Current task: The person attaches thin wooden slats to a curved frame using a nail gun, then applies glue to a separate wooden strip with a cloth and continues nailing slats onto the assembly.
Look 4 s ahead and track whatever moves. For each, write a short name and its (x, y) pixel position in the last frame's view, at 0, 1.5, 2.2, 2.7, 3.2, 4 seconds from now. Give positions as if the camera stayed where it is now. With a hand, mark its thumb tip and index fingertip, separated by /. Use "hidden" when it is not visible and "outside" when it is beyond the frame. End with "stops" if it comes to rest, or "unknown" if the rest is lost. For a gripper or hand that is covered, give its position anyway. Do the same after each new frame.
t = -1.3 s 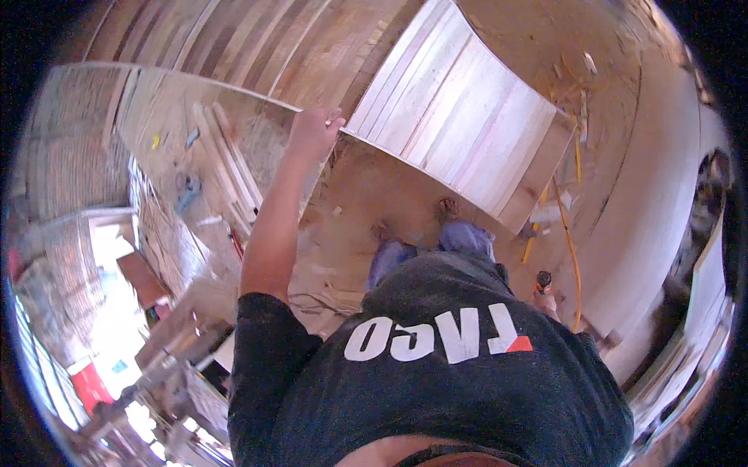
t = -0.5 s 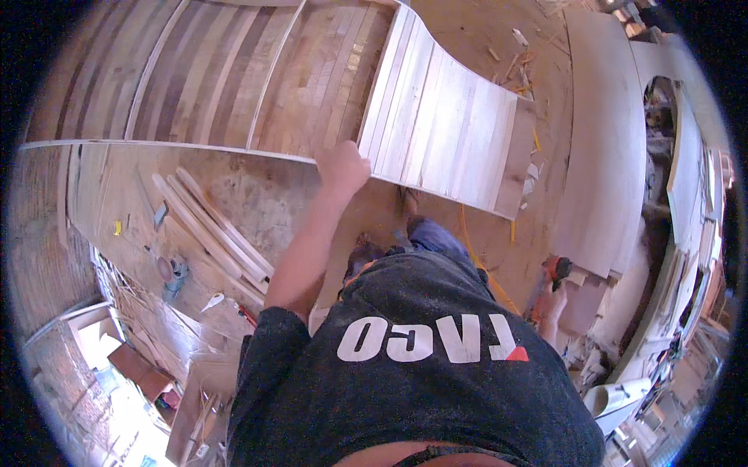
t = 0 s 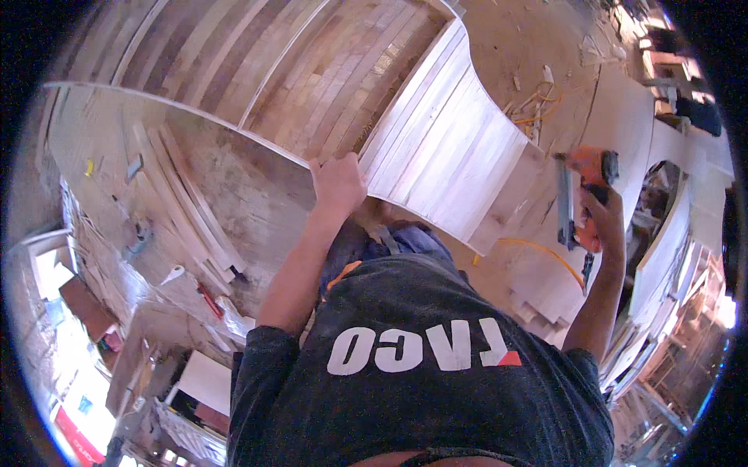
orange pneumatic nail gun: (587, 196) (396, 75) (385, 83) (361, 110) (355, 117) (459, 148)
left hand: (362, 176)/(352, 168) (368, 172)/(365, 169) (363, 182)/(356, 172) (365, 186)/(356, 178) (359, 184)/(338, 175) (347, 170)/(336, 159)
right hand: (584, 191)/(585, 195) (383, 90)/(401, 72) (371, 99)/(394, 87) (348, 131)/(372, 110) (345, 140)/(367, 117) (461, 156)/(456, 150)

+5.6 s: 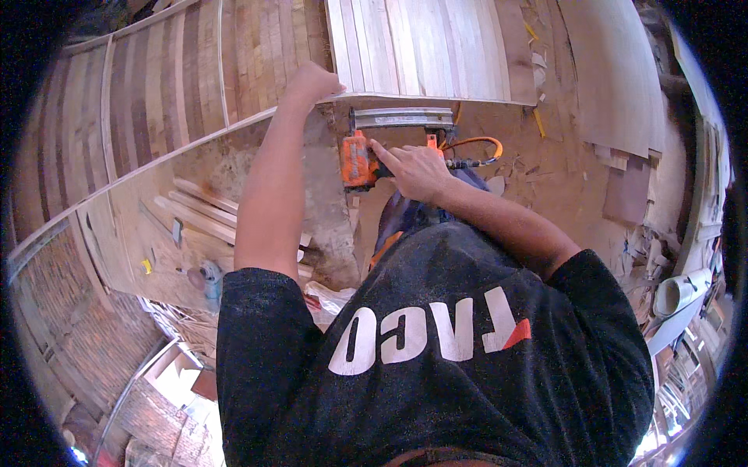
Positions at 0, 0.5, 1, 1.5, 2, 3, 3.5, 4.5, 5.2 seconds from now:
orange pneumatic nail gun: (392, 147) (391, 141) (391, 141) (389, 141) (389, 141) (302, 161) (290, 169) stops
thin pale wooden slat: hidden hidden hidden hidden hidden (215, 209) (215, 209) (339, 373) (361, 323)
left hand: (337, 87)/(324, 87) (347, 84)/(332, 79) (349, 86)/(331, 79) (350, 71)/(327, 71) (353, 75)/(323, 71) (364, 298)/(364, 305) (361, 321)/(358, 323) (319, 403)/(312, 387) (340, 367)/(346, 355)
right hand: (397, 175)/(376, 141) (389, 173)/(376, 132) (389, 173)/(377, 134) (388, 175)/(373, 135) (388, 171)/(374, 133) (322, 186)/(290, 163) (270, 233)/(244, 214) (271, 269)/(269, 262) (326, 281)/(312, 265)

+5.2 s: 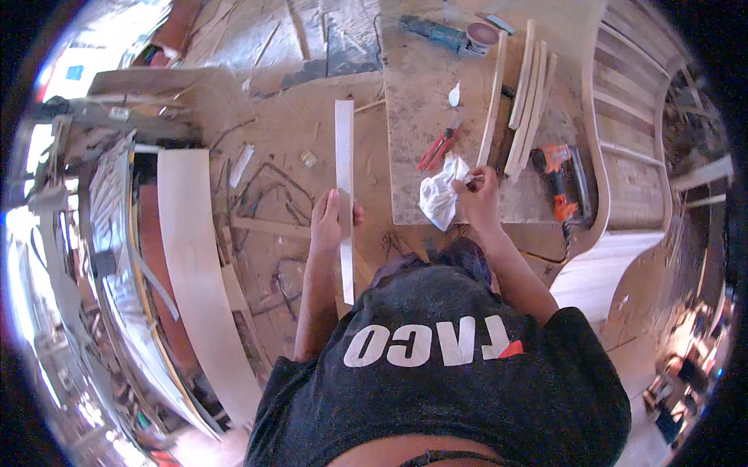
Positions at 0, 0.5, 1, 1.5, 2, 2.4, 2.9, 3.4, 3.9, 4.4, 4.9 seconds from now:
thin pale wooden slat: (345, 201) (367, 176) (375, 185) (375, 184) (376, 183) (377, 180) (376, 179) (370, 166) (378, 169) (386, 159) (400, 134)
white cloth-like glue bag: (443, 191) (496, 222) (484, 261) (489, 248) (489, 242) (501, 246) (504, 249) (466, 197) (452, 160) (431, 173) (407, 194)
left hand: (332, 188)/(348, 196) (349, 190)/(356, 198) (360, 199)/(363, 202) unknown
right hand: (455, 182)/(471, 169) (529, 184)/(517, 172) (479, 219)/(480, 207) (475, 211)/(480, 196) (471, 206)/(480, 194) (484, 213)/(491, 198) (480, 216)/(488, 203) (469, 157)/(476, 144) (450, 125)/(462, 121) (424, 141)/(437, 135) (393, 171)/(407, 163)

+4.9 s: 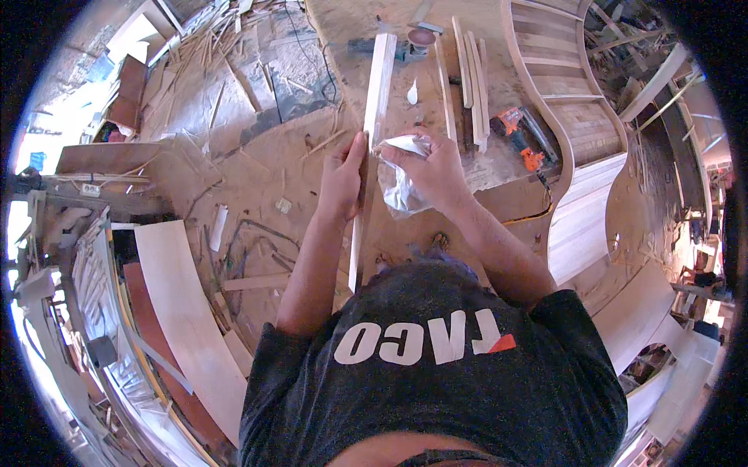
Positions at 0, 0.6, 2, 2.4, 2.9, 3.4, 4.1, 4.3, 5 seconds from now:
orange pneumatic nail gun: (522, 138) (522, 138) (522, 138) (522, 138) (522, 138) (524, 133) (600, 275) (605, 325) (621, 312)
thin pale wooden slat: (369, 146) (353, 130) (291, 155) (286, 160) (239, 186) (297, 192) (526, 110) (570, 123) (599, 150)
white cloth-like glue bag: (403, 173) (399, 196) (409, 200) (398, 202) (423, 162) (419, 174) (419, 174) (419, 174) hidden
left hand: (362, 137)/(375, 142) (332, 93)/(349, 94) (235, 140)/(248, 130) (240, 148)/(248, 144) (224, 168)/(214, 164) (289, 155)/(287, 152) (533, 102)/(528, 95) (579, 119)/(575, 112) (606, 147)/(603, 142)
right hand: (388, 151)/(396, 144) (380, 188)/(386, 176) (397, 193)/(398, 180) (381, 197)/(385, 181) (427, 168)/(434, 149) (507, 153)/(514, 138) (586, 296)/(593, 282) (593, 347)/(601, 338) (611, 325)/(615, 323)

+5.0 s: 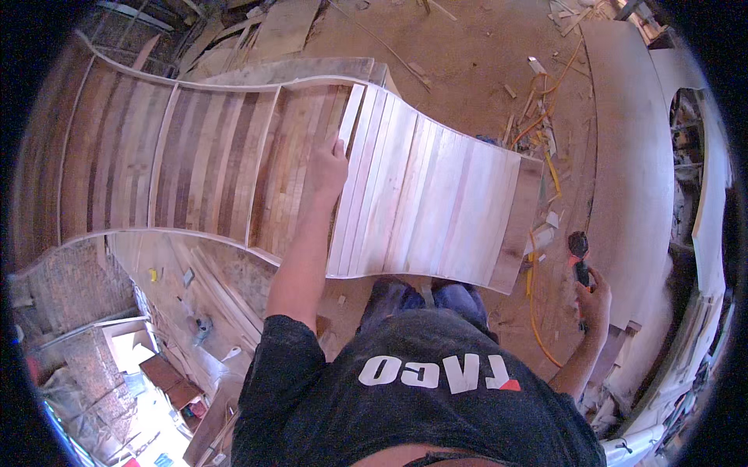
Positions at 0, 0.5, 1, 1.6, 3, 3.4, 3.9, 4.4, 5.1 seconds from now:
orange pneumatic nail gun: (580, 263) (568, 258) (573, 251) (612, 173) (405, 62) (401, 62) (398, 61) (411, 60) (326, 59)
thin pale wooden slat: (341, 158) (342, 171) (334, 188) (346, 170) (353, 154) (354, 158) (354, 155) (353, 159) (356, 179)
left hand: (340, 142)/(336, 135) (350, 138)/(346, 133) (348, 142)/(341, 133) (359, 121)/(351, 126) (363, 125)/(359, 121) (363, 128)/(354, 124) (363, 127)/(354, 122) (360, 128)/(349, 127) (359, 184)/(348, 180)
right hand: (578, 286)/(588, 267) (569, 277)/(579, 261) (573, 268)/(582, 252) (610, 187)/(616, 182) (400, 70)/(412, 64) (398, 71)/(411, 63) (392, 65)/(406, 66) (412, 62)/(418, 56) (344, 55)/(351, 41)

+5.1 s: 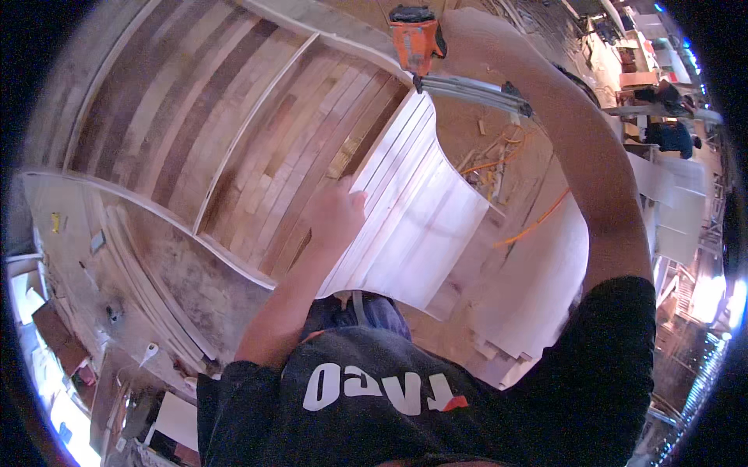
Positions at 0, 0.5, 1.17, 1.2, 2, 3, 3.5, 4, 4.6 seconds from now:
orange pneumatic nail gun: (444, 61) (410, 67) (400, 65) (401, 65) (388, 79) (364, 108) (364, 119) (515, 236) (464, 373)
thin pale wooden slat: (360, 189) (362, 188) (364, 185) (364, 185) (365, 188) (367, 184) (367, 186) (343, 205) (339, 190)
left hand: (364, 198)/(348, 186) (369, 197)/(357, 187) (371, 196)/(356, 183) (370, 196)/(356, 183) (370, 196)/(356, 183) (372, 194)/(360, 187) (372, 196)/(361, 190) (326, 234)/(310, 220) (312, 252)/(307, 242)
right hand: (457, 68)/(467, 55) (416, 68)/(415, 52) (409, 54)/(414, 50) (411, 54)/(415, 51) (400, 74)/(399, 62) (379, 110)/(375, 90) (379, 117)/(379, 102) (502, 244)/(512, 219) (462, 369)/(468, 370)

